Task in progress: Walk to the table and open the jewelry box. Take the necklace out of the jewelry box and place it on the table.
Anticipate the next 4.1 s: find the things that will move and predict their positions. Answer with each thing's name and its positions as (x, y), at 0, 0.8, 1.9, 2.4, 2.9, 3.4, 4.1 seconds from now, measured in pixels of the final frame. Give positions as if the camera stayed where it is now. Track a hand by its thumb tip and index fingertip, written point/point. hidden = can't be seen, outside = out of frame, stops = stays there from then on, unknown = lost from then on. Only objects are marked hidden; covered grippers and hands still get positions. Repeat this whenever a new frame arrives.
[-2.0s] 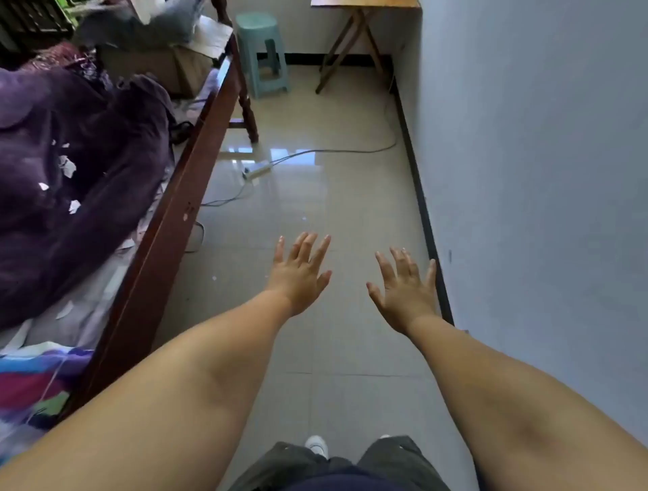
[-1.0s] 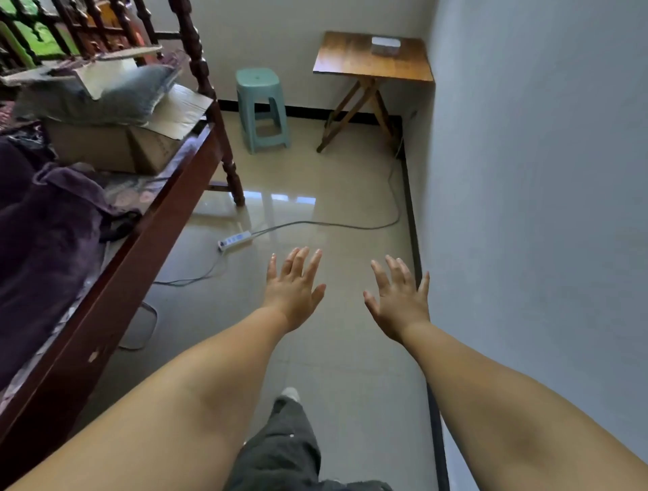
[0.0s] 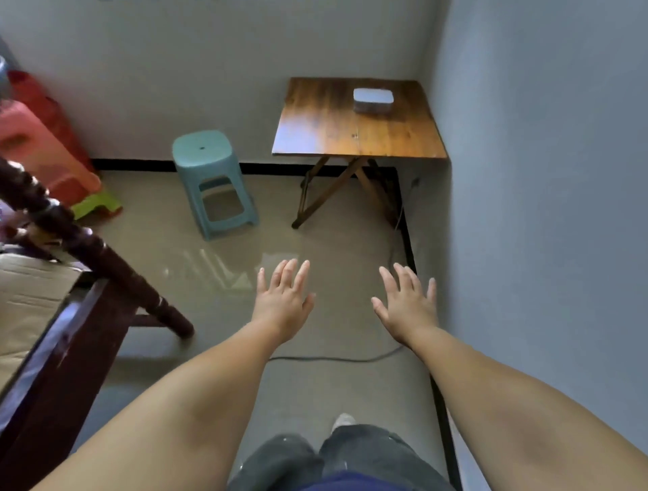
clear plastic jewelry box with white lid: (374, 99) (374, 99) (373, 93) (372, 86) stops
left hand: (311, 287)/(304, 256) (339, 119)/(336, 106) (355, 92)/(355, 99) (355, 100)/(352, 99) stops
right hand: (375, 293)/(385, 264) (367, 127)/(375, 116) (374, 107)/(376, 101) (381, 62)/(380, 62) (363, 96)/(360, 100) (364, 101)/(360, 102) (362, 103)/(360, 103)

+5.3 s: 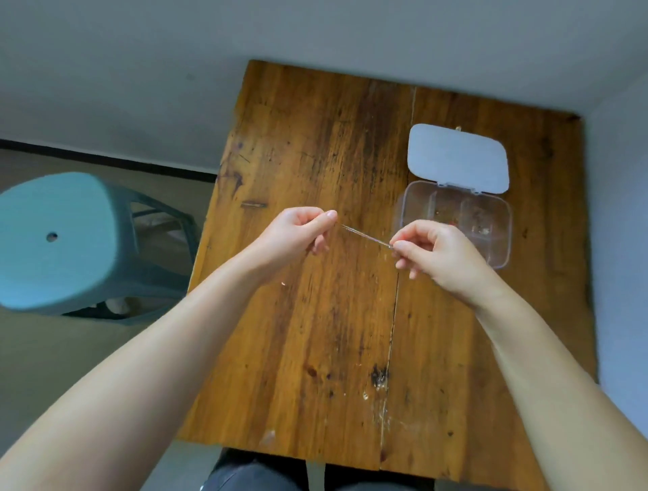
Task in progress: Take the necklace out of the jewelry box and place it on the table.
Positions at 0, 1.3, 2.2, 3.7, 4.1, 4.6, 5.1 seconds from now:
silver necklace with pale heart pendant: (364, 236) (283, 273) stops
gold necklace with red pendant: (449, 216) (449, 216) (449, 217) (349, 340) stops
left hand: (334, 212)/(326, 240) (323, 256)/(322, 237) (406, 246)/(404, 246) (391, 257)/(402, 231) (424, 245)/(406, 240) (421, 250)/(403, 245) (421, 250)/(404, 244)
right hand: (395, 243)/(390, 247) (354, 320)/(348, 306) (450, 228)/(447, 215) (449, 283)/(440, 279) (499, 228)/(488, 227) (489, 228)/(481, 209) (491, 223)/(482, 219)

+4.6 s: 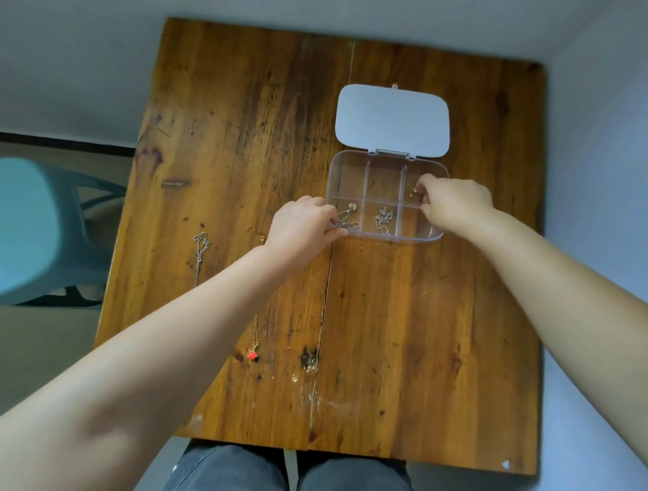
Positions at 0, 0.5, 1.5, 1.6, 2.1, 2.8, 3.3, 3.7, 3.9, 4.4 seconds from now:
clear plastic jewelry box with white lid: (390, 161) (388, 160) (376, 165) (376, 165) (376, 165) (386, 158) stops
thin necklace with flower pendant: (415, 190) (415, 194) (326, 294) (301, 306) (288, 324) stops
silver necklace with round white pendant: (347, 217) (347, 217) (347, 217) (347, 217) (347, 217) (343, 220) (398, 241) (352, 325) (348, 329) (345, 309)
left hand: (348, 226)/(331, 221) (347, 226)/(332, 220) (304, 225)/(272, 242) (301, 237)/(270, 244) (315, 248)/(313, 233) (334, 223)/(331, 206) (369, 196)/(353, 226) (363, 277)/(348, 273) (357, 287)/(355, 276) (349, 230)/(348, 225)
right hand: (428, 199)/(422, 178) (429, 193)/(424, 189) (345, 321)/(341, 319) (311, 349)/(310, 347) (300, 340)/(295, 358) (348, 207)/(351, 204) (428, 263)/(422, 258) (345, 370)/(343, 359) (338, 378)/(341, 368) (410, 220)/(389, 202)

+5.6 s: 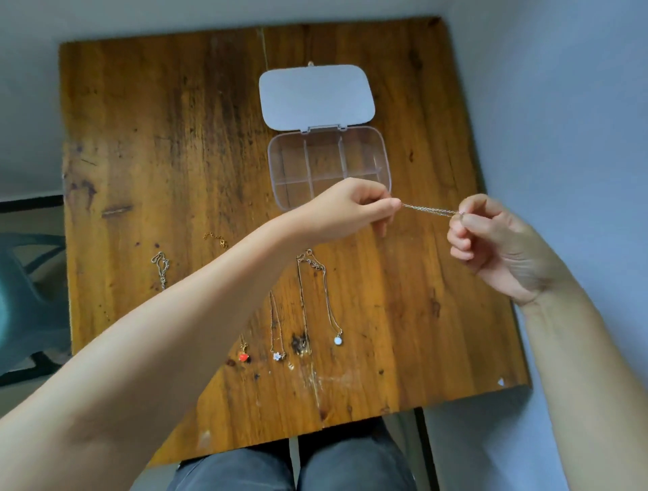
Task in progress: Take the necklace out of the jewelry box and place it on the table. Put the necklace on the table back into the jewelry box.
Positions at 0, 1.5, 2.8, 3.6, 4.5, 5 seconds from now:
silver necklace with pale heart pendant: (162, 271) (169, 322) (294, 125) (290, 170) (294, 161) (294, 161)
gold necklace with red pendant: (244, 351) (244, 351) (244, 351) (244, 351) (185, 284) (322, 140)
silver necklace with small sparkly pendant: (430, 211) (385, 282) stops
left hand: (399, 198)/(385, 225) (186, 370)/(179, 373) (277, 88)/(275, 96) (257, 190)/(252, 193) (162, 279)/(166, 279) (314, 142)/(314, 143)
right hand: (455, 219)/(466, 215) (172, 334)/(167, 332) (288, 140)/(278, 140) (289, 152)/(278, 153) (225, 285)/(228, 297) (343, 120)/(329, 125)

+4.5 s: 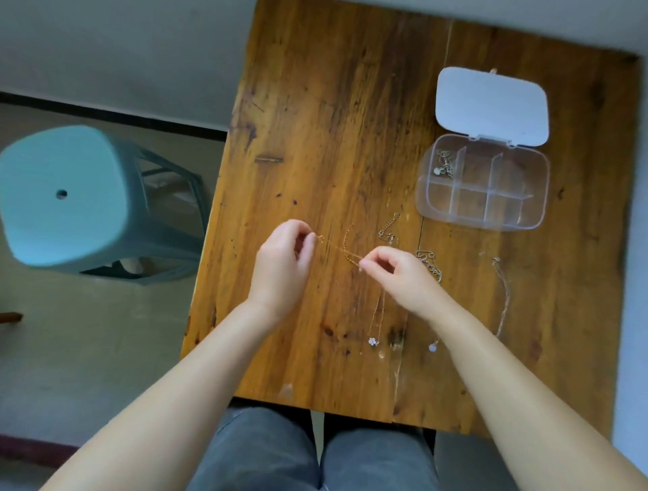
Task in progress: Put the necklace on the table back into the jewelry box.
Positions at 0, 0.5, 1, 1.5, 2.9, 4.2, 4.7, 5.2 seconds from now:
gold necklace with red pendant: (344, 251) (496, 153) (471, 176) stops
thin necklace with flower pendant: (379, 314) (379, 314) (379, 314) (379, 314) (379, 314) (379, 314) (384, 292) (421, 302)
silver necklace with round white pendant: (430, 268) (430, 268) (430, 268) (445, 265) (434, 204) stops
silver necklace with small sparkly pendant: (504, 296) (504, 296) (504, 296) (504, 296) (498, 317) (475, 211) stops
left hand: (311, 237)/(311, 238) (490, 153)/(485, 153) (464, 240)/(457, 239) (450, 245)/(446, 244) (485, 264)/(499, 257) (461, 179)/(468, 178) (386, 222)/(380, 221) (433, 224)/(439, 232)
right hand: (360, 262)/(359, 273) (525, 140)/(509, 141) (491, 229)/(477, 231) (431, 269)/(435, 250) (507, 331)/(505, 323) (510, 217)/(497, 207) (375, 342)/(384, 331) (406, 350)/(411, 344)

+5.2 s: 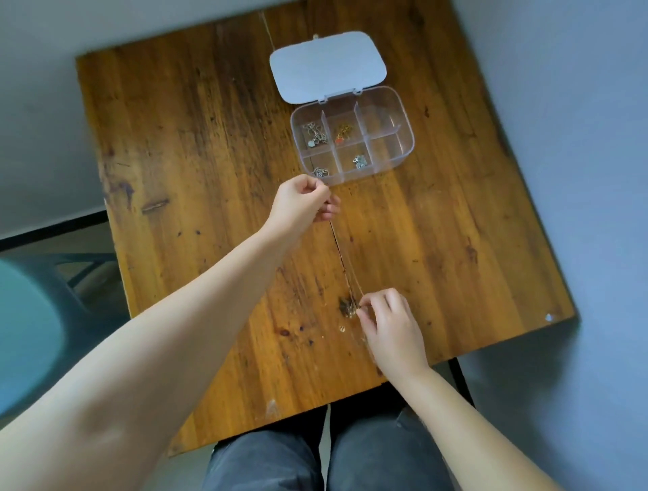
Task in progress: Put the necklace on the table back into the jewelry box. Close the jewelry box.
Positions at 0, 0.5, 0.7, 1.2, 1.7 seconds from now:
clear plastic jewelry box with white lid: (342, 104) (342, 104) (342, 104) (337, 108) (353, 122)
thin necklace with flower pendant: (346, 263) (494, 231) (490, 209) (489, 218) (489, 218)
left hand: (320, 190)/(327, 195) (478, 161)/(483, 162) (466, 160)/(468, 158) (281, 95)/(272, 103) (284, 109)/(289, 103)
right hand: (359, 312)/(362, 305) (494, 274)/(495, 271) (492, 248)/(496, 244) (382, 52)/(372, 60) (405, 78)/(393, 68)

